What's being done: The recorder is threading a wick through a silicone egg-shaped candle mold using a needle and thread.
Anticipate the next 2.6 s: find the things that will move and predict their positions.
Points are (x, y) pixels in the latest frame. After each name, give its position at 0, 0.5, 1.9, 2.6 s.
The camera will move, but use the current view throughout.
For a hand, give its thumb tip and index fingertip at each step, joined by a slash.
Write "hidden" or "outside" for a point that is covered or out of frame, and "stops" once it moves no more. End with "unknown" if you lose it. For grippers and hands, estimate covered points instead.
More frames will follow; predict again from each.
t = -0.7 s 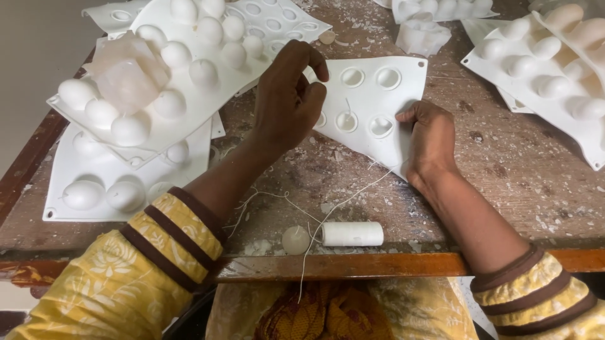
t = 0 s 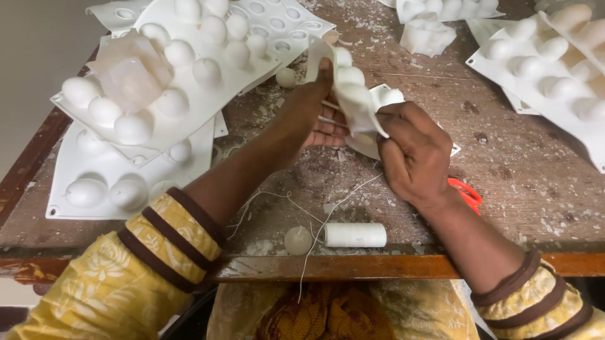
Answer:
white silicone egg mold: (357, 104) (357, 128) (358, 126) (359, 121)
needle with white wick thread: hidden hidden (355, 115) (336, 154)
left hand: (327, 68)/(343, 112) (302, 64)/(322, 72) (316, 116)/(315, 102) (313, 104)/(299, 66)
right hand: (393, 134)/(378, 123) (349, 141)/(343, 131) (357, 127)/(357, 135) (337, 170)/(346, 173)

